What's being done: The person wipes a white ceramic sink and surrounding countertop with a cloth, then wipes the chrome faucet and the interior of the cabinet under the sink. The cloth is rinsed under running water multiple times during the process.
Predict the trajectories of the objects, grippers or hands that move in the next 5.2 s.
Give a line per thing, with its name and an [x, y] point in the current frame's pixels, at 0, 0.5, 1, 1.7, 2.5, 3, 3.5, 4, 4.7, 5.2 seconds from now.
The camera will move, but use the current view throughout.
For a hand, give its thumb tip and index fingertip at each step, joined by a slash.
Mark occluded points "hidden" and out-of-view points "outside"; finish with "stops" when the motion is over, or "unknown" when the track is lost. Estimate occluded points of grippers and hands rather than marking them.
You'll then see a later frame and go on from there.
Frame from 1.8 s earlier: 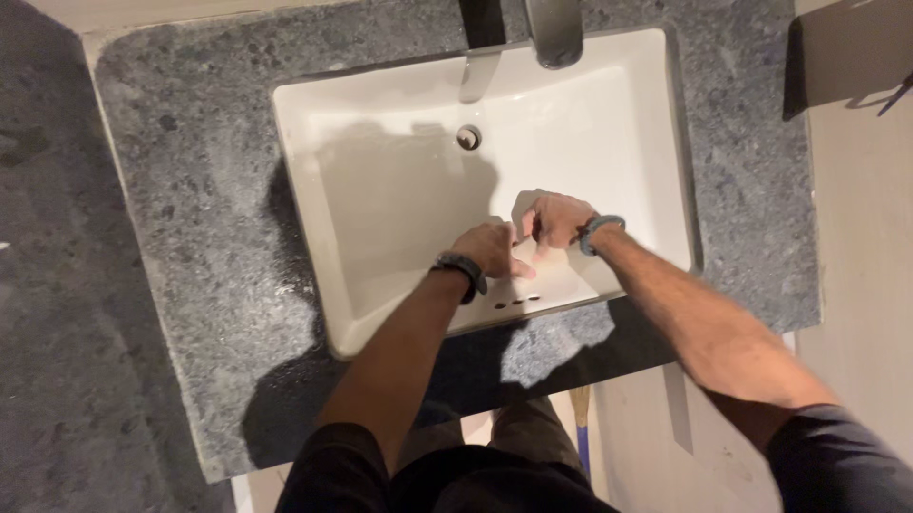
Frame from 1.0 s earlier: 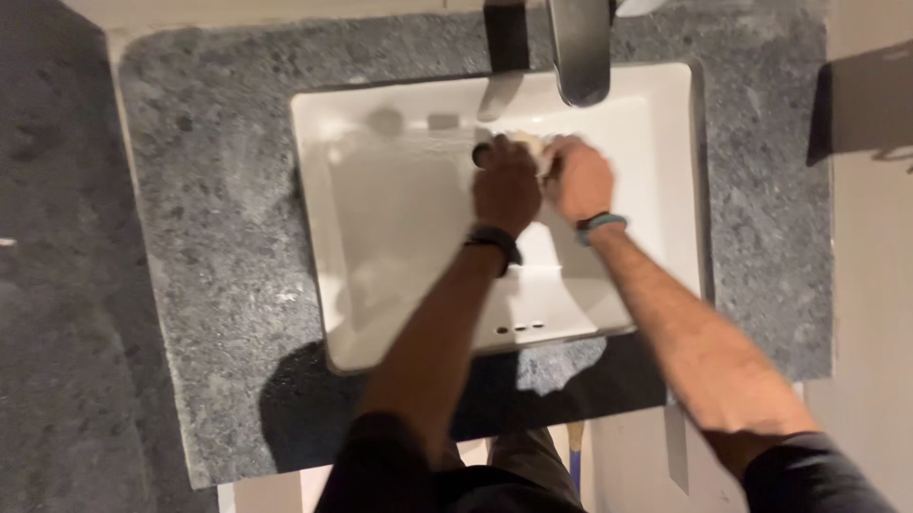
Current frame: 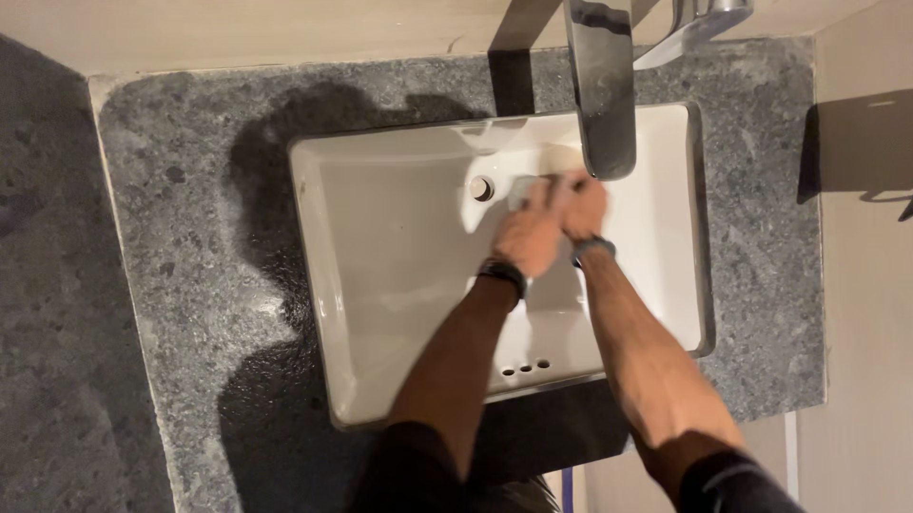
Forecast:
beige cleaning cloth: [562, 162] [393, 239] [614, 205] [462, 207] [587, 351] [754, 392] [595, 464] outside [691, 393] [787, 409]
left hand: [548, 231]/[559, 174] [433, 266]/[414, 219] [550, 285]/[546, 222] [485, 299]/[468, 269] [562, 357]/[562, 337] [627, 435]/[616, 395] [563, 478]/[566, 433] outside [671, 416]/[662, 388] [748, 458]/[764, 398]
right hand: [565, 167]/[572, 177] [428, 247]/[420, 241] [607, 209]/[623, 223] [479, 212]/[479, 198] [596, 335]/[591, 331] [755, 411]/[783, 357] [583, 494]/[601, 447] outside [685, 426]/[691, 392] [777, 425]/[800, 392]

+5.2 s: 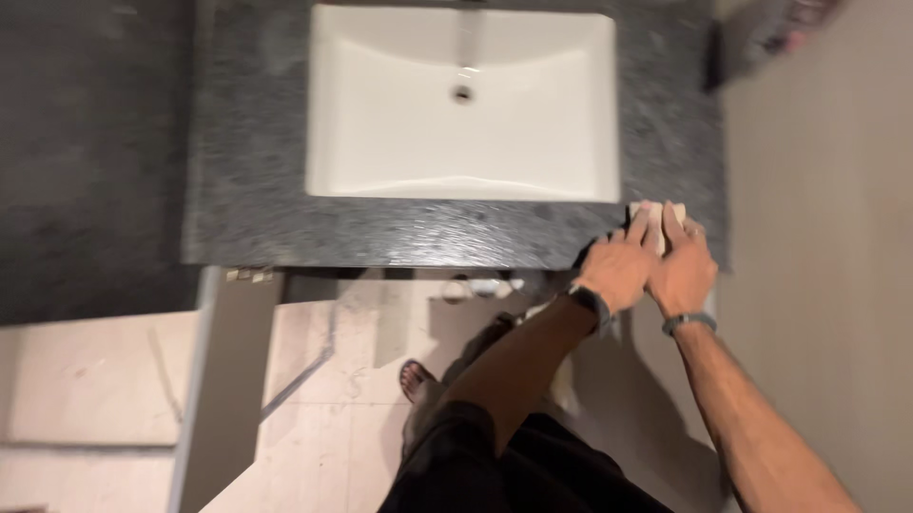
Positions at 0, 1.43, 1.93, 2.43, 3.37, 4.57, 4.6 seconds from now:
beige cleaning cloth: [656, 224] [269, 79] [166, 177] [175, 39] [242, 24] [609, 126] [621, 148]
left hand: [630, 278]/[644, 223] [263, 149]/[211, 95] [239, 229]/[178, 191] [218, 91]/[177, 45] [240, 27]/[225, 14] [561, 130]/[581, 108] [566, 151]/[589, 129]
right hand: [644, 230]/[666, 206] [284, 106]/[275, 78] [177, 196]/[166, 176] [179, 55]/[173, 46] [266, 69]/[262, 47] [584, 137]/[619, 133] [596, 157]/[634, 156]

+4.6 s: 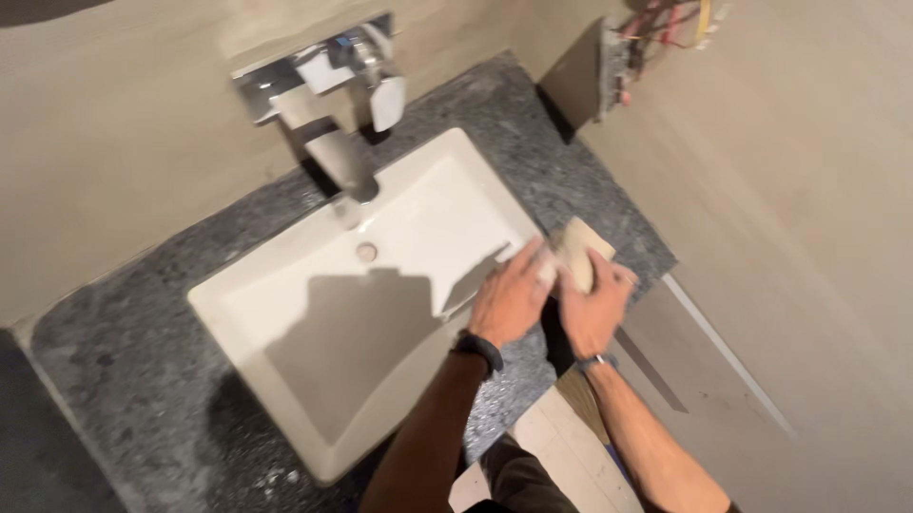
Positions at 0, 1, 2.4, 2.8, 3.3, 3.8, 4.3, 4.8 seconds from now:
beige cleaning cloth: [579, 251] [534, 198] [463, 128] [528, 88] [438, 93] [342, 190] [294, 214] [261, 304]
left hand: [544, 286]/[544, 252] [572, 276]/[550, 239] [581, 272]/[585, 259] [583, 261]/[581, 256] [573, 267]/[578, 254] [562, 286]/[549, 262] [380, 350]/[357, 343] [343, 382]/[322, 371]
right hand: [565, 271]/[594, 251] [546, 214]/[551, 188] [471, 142]/[477, 119] [537, 102]/[541, 81] [456, 106]/[446, 91] [364, 176]/[359, 169] [322, 214]/[298, 212] [287, 309]/[266, 294]

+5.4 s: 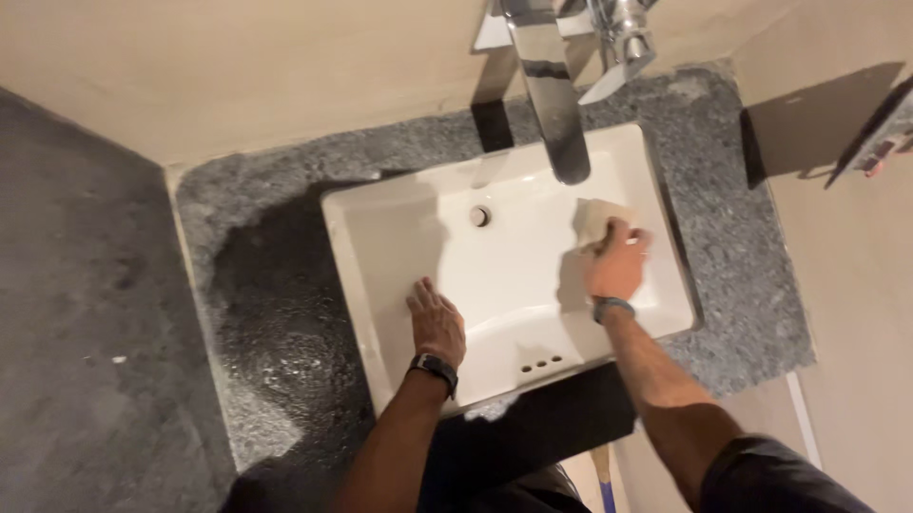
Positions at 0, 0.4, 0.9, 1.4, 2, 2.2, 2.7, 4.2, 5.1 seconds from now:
beige cleaning cloth: [603, 224] [490, 210] [492, 203] [433, 206] [495, 245] [451, 241] [476, 217] [466, 251] [458, 292]
left hand: [451, 324]/[439, 287] [447, 325]/[439, 291] [444, 324]/[439, 292] [444, 316]/[438, 290] [459, 280]/[453, 289] [454, 280]/[436, 286] [467, 294]/[454, 257] [444, 310]/[437, 250] [454, 325]/[442, 300]
right hand: [592, 245]/[610, 218] [509, 228]/[515, 199] [498, 222]/[497, 198] [456, 230]/[442, 209] [497, 262]/[511, 227] [467, 263]/[459, 233] [490, 239]/[481, 216] [477, 271]/[468, 250] [480, 315]/[467, 307]

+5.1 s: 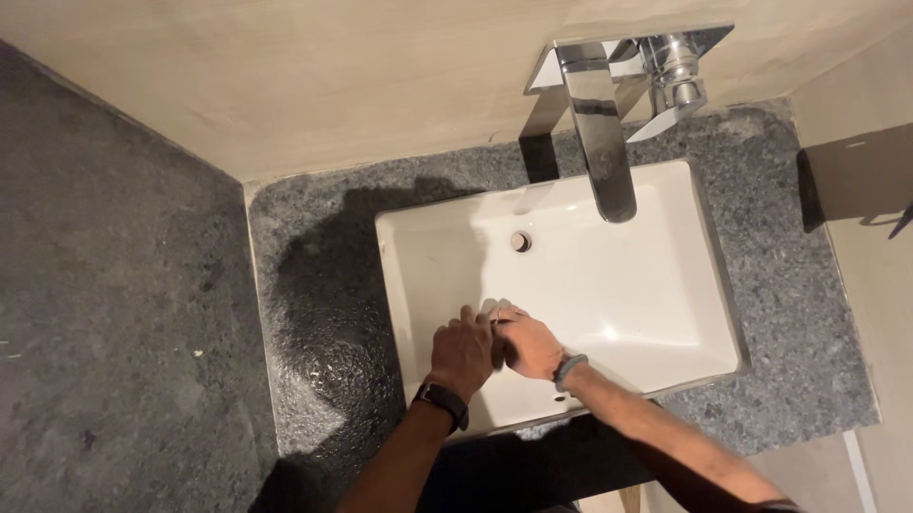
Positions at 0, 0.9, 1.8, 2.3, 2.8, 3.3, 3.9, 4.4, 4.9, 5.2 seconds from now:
beige cleaning cloth: [492, 316] [577, 312] [518, 285] [516, 312] [504, 315] [460, 272] [522, 230] [534, 238] [545, 259] [544, 387]
left hand: [487, 349]/[476, 323] [551, 368]/[558, 314] [531, 347]/[523, 287] [517, 355]/[508, 304] [497, 343]/[479, 310] [463, 308]/[441, 283] [472, 320]/[446, 278] [479, 359]/[451, 319] [494, 415]/[463, 384] [541, 457]/[513, 436]
right hand: [512, 341]/[500, 332] [602, 313]/[591, 309] [519, 296]/[530, 295] [520, 333]/[533, 329] [519, 339]/[520, 316] [475, 291]/[470, 287] [539, 249]/[541, 238] [548, 255]/[550, 248] [564, 285]/[562, 274] [592, 379]/[564, 377]

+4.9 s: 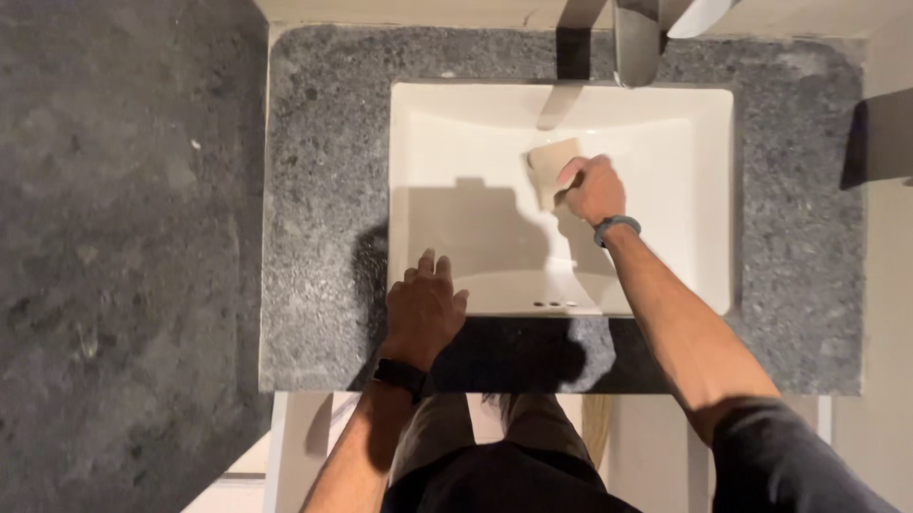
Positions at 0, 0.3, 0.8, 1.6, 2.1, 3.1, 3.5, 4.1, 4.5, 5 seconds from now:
beige cleaning cloth: [552, 171] [521, 283] [540, 350] outside outside outside [595, 380] [698, 328] [695, 314] [647, 308]
left hand: [466, 295]/[442, 262] [501, 337]/[478, 314] [521, 459]/[508, 421] outside outside outside [518, 417]/[527, 385] [498, 353]/[504, 341] [494, 348]/[501, 342] [500, 340]/[503, 339]
right hand: [566, 202]/[566, 190] [570, 284]/[542, 277] [566, 367]/[551, 353] outside outside outside [605, 394]/[618, 376] [697, 346]/[711, 343] [694, 332]/[705, 329] [639, 315]/[659, 300]

